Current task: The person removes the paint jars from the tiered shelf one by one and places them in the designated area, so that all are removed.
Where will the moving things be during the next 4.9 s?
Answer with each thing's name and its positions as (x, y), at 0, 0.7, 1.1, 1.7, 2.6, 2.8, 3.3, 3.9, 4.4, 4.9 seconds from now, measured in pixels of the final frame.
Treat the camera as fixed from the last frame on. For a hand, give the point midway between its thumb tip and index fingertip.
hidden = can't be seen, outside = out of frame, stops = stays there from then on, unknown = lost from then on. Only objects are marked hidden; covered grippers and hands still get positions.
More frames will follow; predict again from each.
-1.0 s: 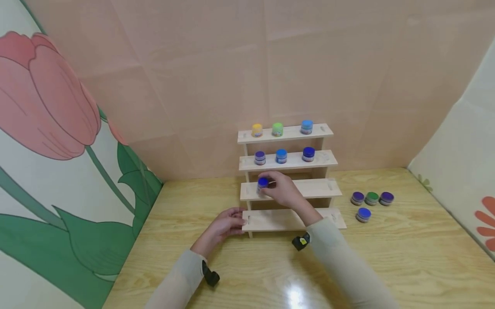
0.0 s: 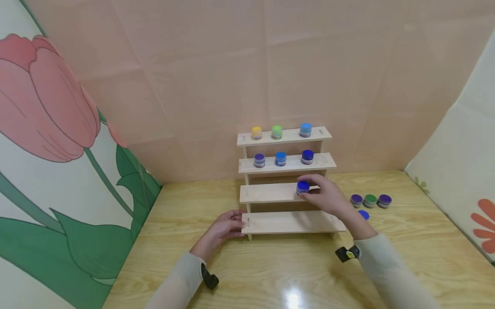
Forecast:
blue-lidded paint jar: (302, 188) (338, 191) (356, 194) (374, 200) (381, 209) (382, 210) (381, 213) stops
right hand: (309, 188) (343, 188) (361, 192) (380, 198) (386, 207) (387, 209) (386, 211) (385, 212) (385, 205) (369, 178)

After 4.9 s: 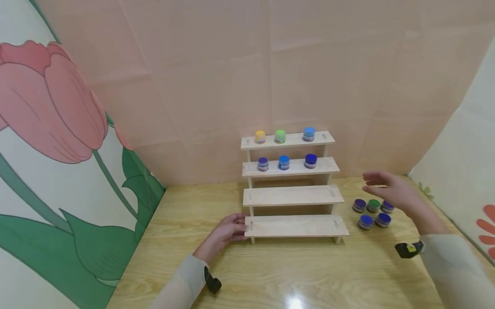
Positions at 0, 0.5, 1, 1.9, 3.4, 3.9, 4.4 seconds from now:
dark blue-lidded paint jar: (310, 160) (310, 160) (310, 160) (311, 161) (359, 168) (380, 186) (395, 201)
right hand: (372, 181) (347, 164) (332, 159) (317, 158) (363, 166) (386, 184) (400, 200)

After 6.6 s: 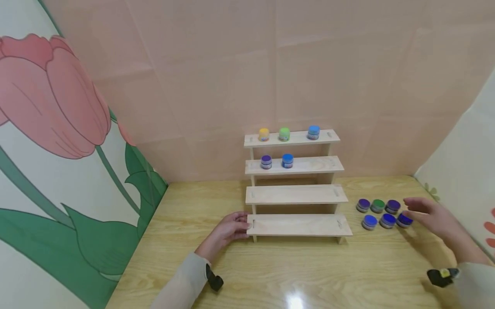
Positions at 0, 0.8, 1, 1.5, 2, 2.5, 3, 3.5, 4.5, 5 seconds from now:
light blue-lidded paint jar: (288, 160) (288, 160) (288, 160) (288, 160) (288, 160) (288, 160) (288, 161) (288, 160) (303, 162) (321, 169)
right hand: (412, 208) (359, 169) (347, 167) (329, 161) (314, 157) (303, 156) (296, 156) (294, 158) (308, 161) (326, 167)

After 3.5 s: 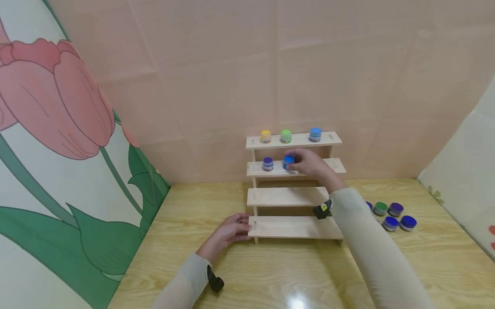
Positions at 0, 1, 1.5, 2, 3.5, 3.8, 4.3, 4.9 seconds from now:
light blue-lidded paint jar: (289, 162) (305, 163) (322, 171) (345, 184) (392, 233) (390, 237) (383, 241) (380, 242)
right hand: (296, 160) (310, 162) (327, 169) (350, 182) (398, 233) (395, 236) (388, 239) (386, 240)

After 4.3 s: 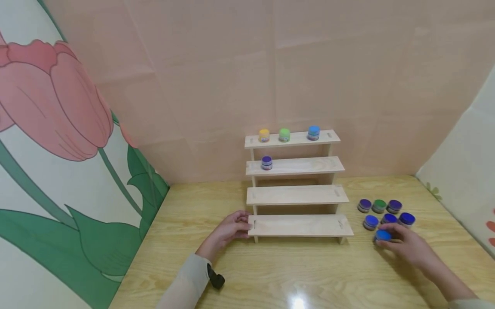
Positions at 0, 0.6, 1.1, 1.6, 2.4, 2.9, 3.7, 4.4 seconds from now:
right hand: (387, 236) (385, 237) (376, 208) (347, 178) (305, 162) (292, 160) (276, 158) (272, 161)

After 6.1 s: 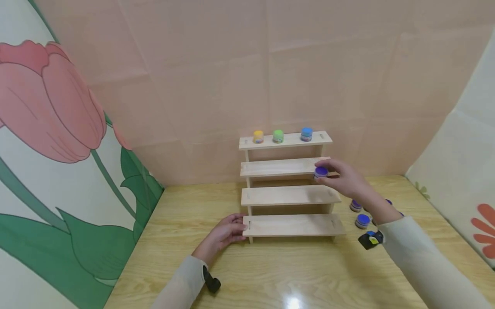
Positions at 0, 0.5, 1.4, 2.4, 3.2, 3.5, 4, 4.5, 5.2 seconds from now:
purple-lidded paint jar: (321, 174) (346, 183) (377, 206) (389, 229) (391, 235) stops
right hand: (325, 172) (349, 180) (382, 205) (394, 229) (397, 232) (396, 223) (378, 187) (358, 160) (337, 135)

